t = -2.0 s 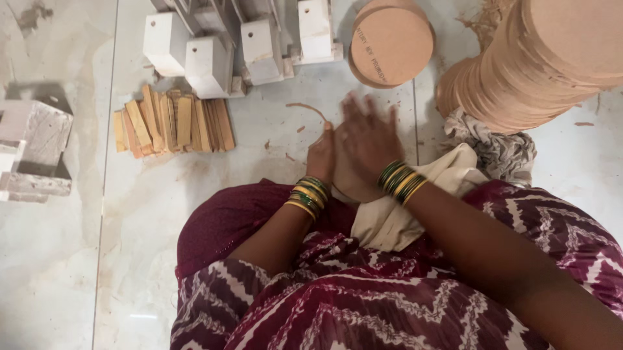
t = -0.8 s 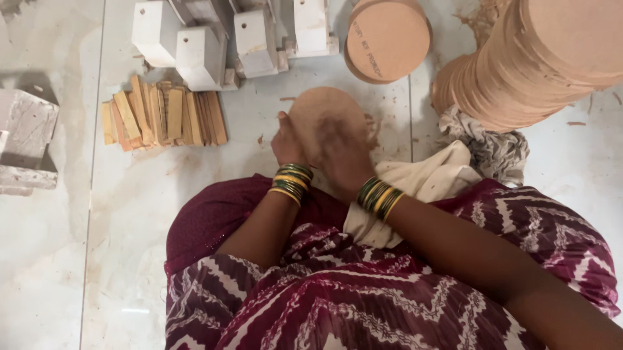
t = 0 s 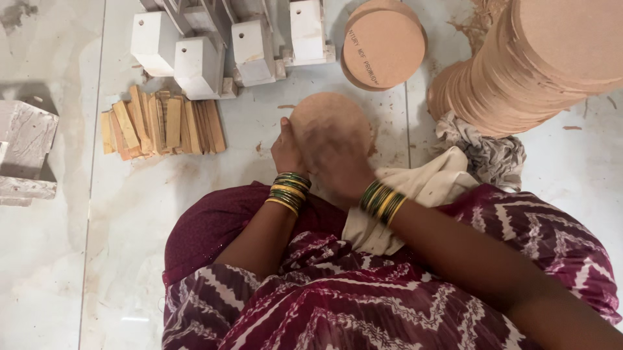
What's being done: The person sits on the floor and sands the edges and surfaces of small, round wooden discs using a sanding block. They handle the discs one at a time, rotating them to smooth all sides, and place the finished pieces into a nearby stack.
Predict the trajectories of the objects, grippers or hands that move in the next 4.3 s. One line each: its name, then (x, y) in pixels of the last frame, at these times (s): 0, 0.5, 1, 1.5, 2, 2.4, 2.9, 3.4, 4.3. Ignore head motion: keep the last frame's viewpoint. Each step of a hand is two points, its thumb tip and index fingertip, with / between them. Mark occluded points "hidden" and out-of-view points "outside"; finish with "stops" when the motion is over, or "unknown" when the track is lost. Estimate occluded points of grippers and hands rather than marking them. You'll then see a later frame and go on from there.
round wooden disc: (331, 133) (358, 162) (344, 147) (343, 145) (334, 138) (334, 136) (348, 153) (339, 139) (323, 120)
dark sandpaper piece: hidden hidden hidden hidden hidden hidden hidden (382, 111) (518, 140)
left hand: (282, 119)/(303, 124) (310, 129)/(324, 150) (296, 122)/(315, 140) (297, 121)/(313, 145) (286, 120)/(307, 128) (287, 122)/(306, 131) (302, 127)/(321, 138) (279, 121)/(305, 129) (300, 109)/(296, 92)
right hand: (318, 162)/(312, 130) (328, 145)/(322, 112) (335, 140)/(333, 108) (356, 121)/(361, 87) (346, 136)/(348, 106) (351, 132)/(353, 94) (325, 155)/(326, 122) (382, 93)/(365, 89) (561, 128)/(515, 87)

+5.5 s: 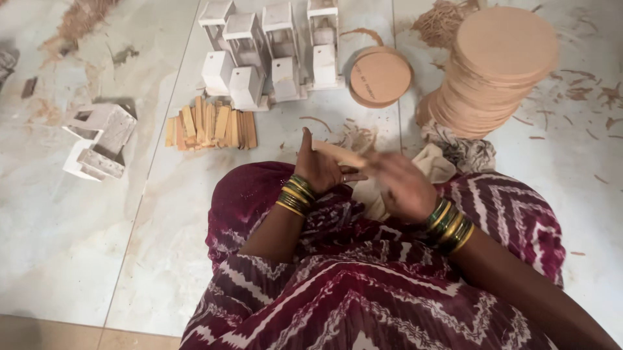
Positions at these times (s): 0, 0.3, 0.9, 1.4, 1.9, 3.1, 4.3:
round wooden disc: (340, 155) (357, 146) (361, 162) (356, 170) (360, 173) (355, 161) (357, 174)
dark sandpaper piece: (408, 135) (391, 136) (369, 116) (363, 122) (358, 129) hidden (348, 140)
left hand: (304, 130)/(347, 142) (331, 143)/(348, 138) (350, 184)/(357, 155) (352, 182)/(357, 150) (352, 177)/(359, 169) (342, 174)/(346, 159) (363, 177)/(352, 172)
right hand: (376, 180)/(358, 169) (390, 147)/(371, 130) (363, 111)/(355, 97) (350, 122)/(344, 105) (346, 124)/(356, 112) (359, 115)/(355, 123) (339, 142)/(352, 142)

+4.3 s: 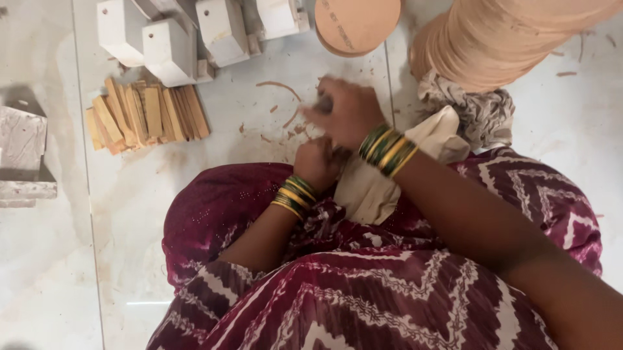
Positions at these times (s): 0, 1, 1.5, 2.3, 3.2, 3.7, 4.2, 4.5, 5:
round wooden disc: (341, 144) (336, 134) (341, 127) (337, 128) (343, 124) (340, 124) (335, 119) stops
dark sandpaper piece: (324, 104) (329, 97) (339, 84) (366, 87) (368, 76) (347, 74) (317, 123) (316, 128) (367, 79)
left hand: (349, 147)/(335, 141) (347, 143)/(338, 132) (345, 147)/(333, 125) (329, 138)/(326, 119) (330, 142)/(327, 119) (333, 136)/(328, 111) (325, 128)/(322, 111) (322, 127)/(327, 121) (329, 134)/(325, 103)
right hand: (314, 110)/(330, 104) (309, 105)/(326, 94) (322, 76)/(335, 67) (362, 73)/(372, 57) (366, 89)/(371, 80) (346, 87)/(354, 75) (325, 112)/(329, 105) (322, 120)/(321, 110) (354, 77)/(356, 66)

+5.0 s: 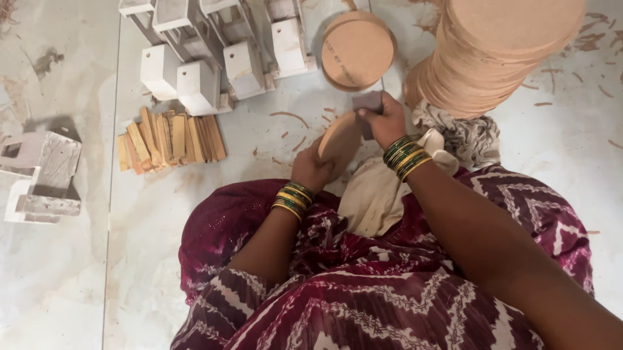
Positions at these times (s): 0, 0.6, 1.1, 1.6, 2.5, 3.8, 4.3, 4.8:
dark sandpaper piece: (368, 111) (357, 119) (357, 110) (348, 111) (337, 103) (359, 113) (340, 123) (343, 117)
left hand: (334, 160)/(330, 132) (325, 154)/(323, 131) (323, 154)/(327, 132) (327, 153)/(328, 133) (323, 150)/(324, 129) (331, 153)/(330, 134) (339, 156)/(336, 137) (335, 156)/(329, 131)
right hand: (356, 109)/(358, 100) (348, 120)/(353, 110) (359, 117)/(366, 104) (348, 121)/(355, 113) (349, 117)/(352, 103) (356, 117)/(360, 105) (344, 131)/(350, 119) (346, 124)/(354, 109)

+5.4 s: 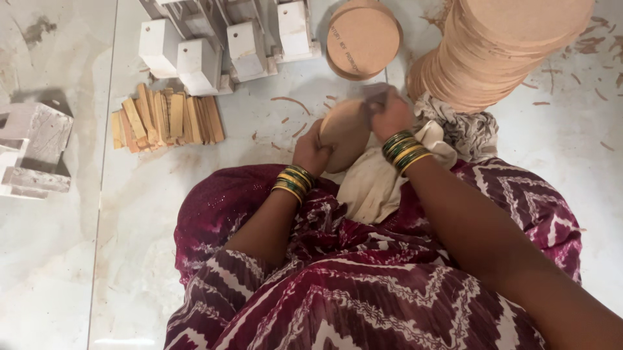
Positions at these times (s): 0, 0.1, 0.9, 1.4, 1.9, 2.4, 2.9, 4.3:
round wooden disc: (346, 135) (348, 135) (335, 123) (337, 129) (345, 136) (332, 118) (326, 111) (360, 129)
dark sandpaper piece: (376, 98) (387, 104) (349, 105) (329, 116) (334, 105) (372, 85) (369, 96) (335, 99)
left hand: (332, 144)/(330, 121) (336, 145)/(333, 120) (328, 138)/(326, 116) (302, 116)/(316, 127) (311, 117)/(322, 129) (285, 109)/(306, 114) (283, 105)/(298, 109) (317, 103)/(322, 101)
right hand: (372, 100)/(385, 92) (377, 93)/(388, 81) (347, 109)/(349, 97) (329, 126)/(326, 103) (340, 116)/(334, 98) (376, 88)/(374, 80) (374, 106)/(364, 99) (347, 116)/(347, 85)

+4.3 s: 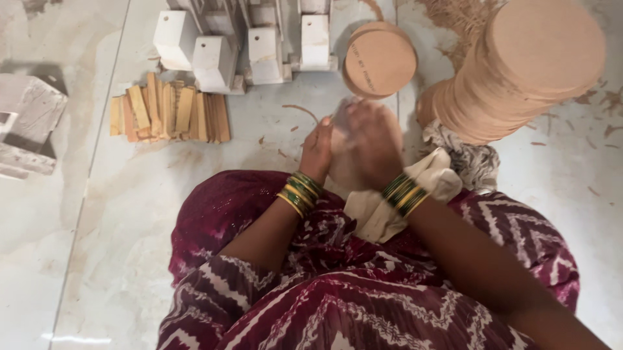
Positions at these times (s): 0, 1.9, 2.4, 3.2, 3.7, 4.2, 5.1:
round wooden disc: (364, 146) (377, 59) stops
dark sandpaper piece: (346, 114) (487, 26) (521, 41) (510, 45) (560, 38) outside (617, 186)
round wooden disc: (547, 42) (547, 42) (547, 42) (537, 59) (538, 37) (609, 39) outside
left hand: (327, 115)/(329, 114) (331, 133)/(339, 128) (334, 135)/(341, 131) (339, 135)/(346, 131) (342, 140)/(348, 136) (343, 143)/(348, 136) (324, 158)/(329, 146)
right hand: (355, 132)/(359, 102) (477, 64)/(479, 30) (475, 75)/(509, 21) (478, 75)/(497, 33) (539, 37)/(553, 7) (606, 8)/(617, 15) outside

